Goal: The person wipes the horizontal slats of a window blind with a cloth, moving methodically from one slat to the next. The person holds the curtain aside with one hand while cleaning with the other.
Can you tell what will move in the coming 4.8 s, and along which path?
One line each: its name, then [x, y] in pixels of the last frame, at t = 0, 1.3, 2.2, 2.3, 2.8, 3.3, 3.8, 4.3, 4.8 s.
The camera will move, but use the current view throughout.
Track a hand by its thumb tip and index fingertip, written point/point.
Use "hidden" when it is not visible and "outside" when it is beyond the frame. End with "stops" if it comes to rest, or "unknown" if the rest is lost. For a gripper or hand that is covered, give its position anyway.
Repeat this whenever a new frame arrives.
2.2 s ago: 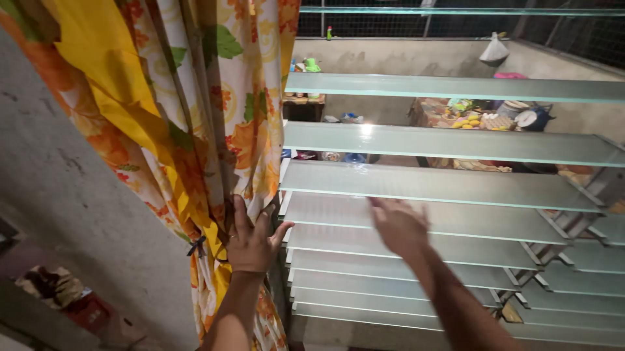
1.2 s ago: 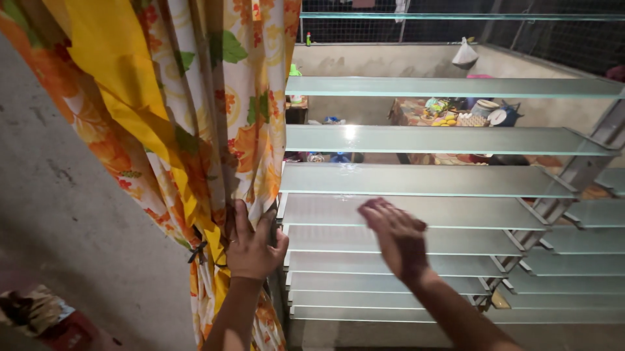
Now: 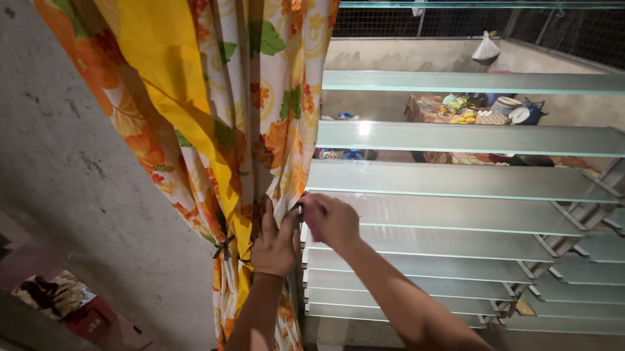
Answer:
pink cleaning cloth: [313, 215] [313, 215] [303, 210] [303, 212] [317, 204] [323, 202] [319, 204] [312, 210] [317, 213]
right hand: [311, 208]/[305, 203] [306, 210]/[303, 196] [300, 220]/[299, 212] [300, 221]/[300, 212] [308, 217]/[312, 218] [308, 210]/[309, 210] [313, 216]/[319, 209] [308, 214]/[312, 215] [309, 214]/[310, 213]

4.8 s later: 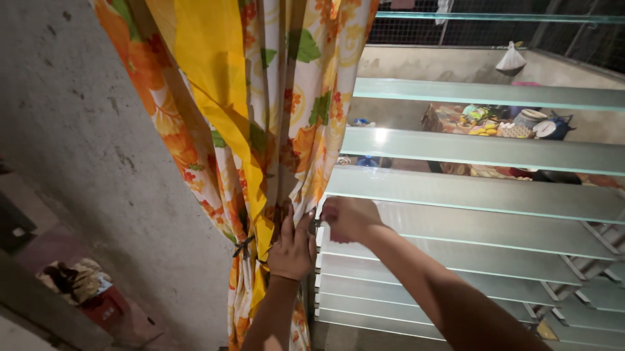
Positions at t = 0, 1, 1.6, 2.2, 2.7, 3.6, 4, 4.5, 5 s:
pink cleaning cloth: [335, 219] [317, 217] [341, 217] [333, 208] [331, 209] [326, 210] [328, 210] [324, 216] [394, 217]
orange and yellow floral curtain: [256, 140] [252, 140] [248, 141] [246, 140] [247, 139] [250, 143] [248, 145] [242, 143] [238, 144]
left hand: [308, 232]/[314, 211] [309, 231]/[311, 211] [306, 234]/[313, 214] [306, 239]/[306, 218] [306, 239]/[308, 218] [310, 234]/[308, 226] [314, 232]/[307, 232] [308, 234]/[309, 224] [309, 233]/[305, 222]
right hand: [327, 221]/[328, 220] [316, 221]/[323, 218] [335, 233]/[336, 223] [327, 211]/[328, 209] [327, 206]/[330, 212] [328, 216]/[326, 223] [325, 228]/[322, 227] [324, 203]/[325, 206] [391, 219]/[395, 223]

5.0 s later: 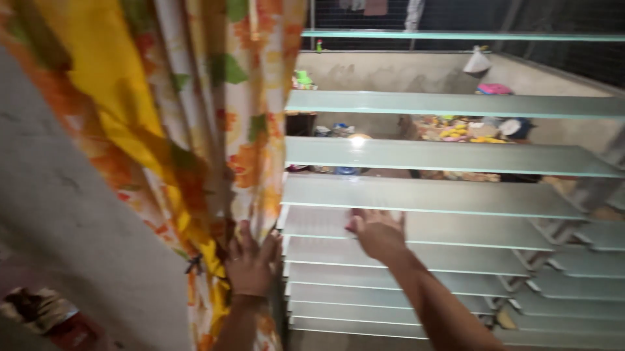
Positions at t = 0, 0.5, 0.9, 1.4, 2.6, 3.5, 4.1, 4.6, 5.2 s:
pink cleaning cloth: [359, 221] [445, 234] [325, 227] [465, 221] [507, 230] [512, 231] [546, 231] [553, 250] [568, 248]
orange and yellow floral curtain: [195, 156] [182, 157] [284, 224] [284, 224] [284, 224] [284, 224] hidden hidden hidden
left hand: [277, 241]/[272, 230] [281, 288]/[264, 260] [301, 316]/[286, 282] [408, 282]/[396, 241] [416, 282]/[405, 246] [466, 278]/[456, 243] [543, 226]/[530, 230] [542, 251]/[552, 256] [591, 257]/[581, 260]
right hand: [356, 223]/[362, 227] [415, 221]/[425, 218] [299, 241]/[304, 215] [459, 232]/[456, 220] [499, 232]/[500, 231] [517, 239]/[495, 233] [581, 296]/[588, 290] [590, 278]/[596, 275] [606, 281]/[610, 278]

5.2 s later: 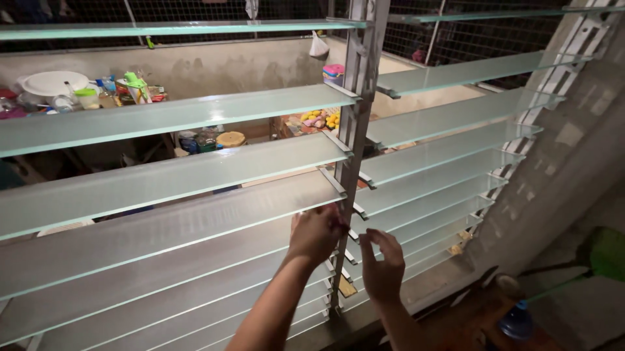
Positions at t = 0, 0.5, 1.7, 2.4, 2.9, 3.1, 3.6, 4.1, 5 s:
pink cleaning cloth: [334, 219] [328, 211] [309, 225] [302, 228] [299, 223] [304, 215] [296, 223] [303, 223] [289, 223]
left hand: [348, 223]/[345, 226] [337, 216]/[334, 219] [352, 237]/[353, 230] [343, 227]/[340, 226] [345, 210]/[340, 209] [337, 220]/[338, 221] [342, 206]/[334, 215] [349, 222]/[342, 223] [316, 237]/[330, 215]
right hand: [361, 240]/[364, 235] [370, 238]/[373, 238] [367, 239]/[371, 233] [362, 241]/[366, 235] [362, 241]/[363, 237] [367, 239]/[368, 234] [362, 241]/[361, 238] [364, 239]/[365, 234] [316, 233]/[314, 227]

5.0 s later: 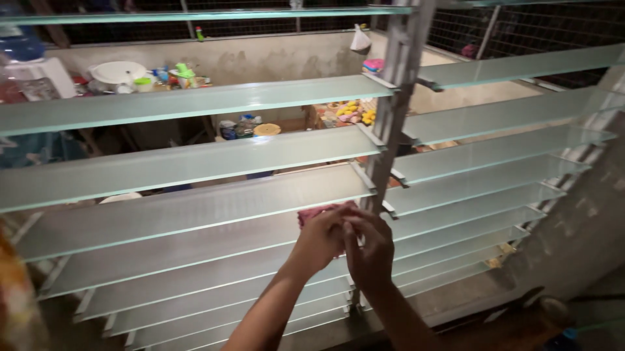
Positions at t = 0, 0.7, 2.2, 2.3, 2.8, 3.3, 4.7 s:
pink cleaning cloth: [320, 217] [237, 233] [187, 247] [183, 249] [131, 248] [46, 292] [106, 300]
orange and yellow floral curtain: [14, 297] [14, 297] outside outside outside outside outside
left hand: [345, 233]/[360, 212] [185, 293]/[175, 258] [52, 343]/[35, 299] [24, 335]/outside [14, 314]/[3, 282] [18, 315]/[18, 285] [42, 309]/[34, 280]
right hand: [346, 229]/[344, 222] [205, 232]/[234, 233] [184, 269]/[191, 232] [178, 263]/[190, 229] [104, 251]/[142, 245] [45, 309]/[20, 289] [119, 279]/[91, 282]

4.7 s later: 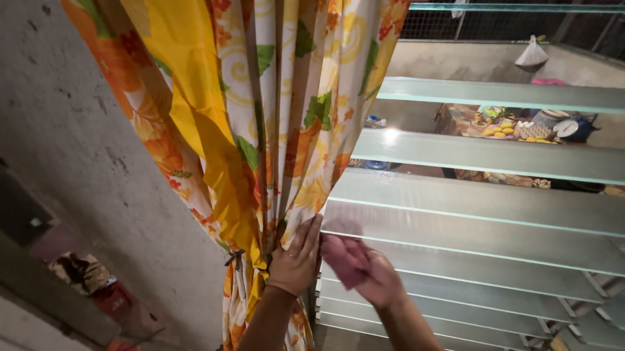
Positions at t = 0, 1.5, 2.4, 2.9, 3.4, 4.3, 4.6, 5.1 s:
pink cleaning cloth: [344, 255] [341, 248] [435, 255] [409, 244] [373, 234] [362, 237] [364, 239] [353, 237]
orange and yellow floral curtain: [249, 144] [244, 143] [240, 146] [238, 144] [236, 146] stops
right hand: [357, 242]/[334, 236] [353, 266]/[339, 250] [445, 239]/[447, 234] [419, 222]/[401, 223] [373, 230]/[361, 214] [362, 231]/[348, 217] [364, 235]/[347, 220] [359, 217]/[343, 224]

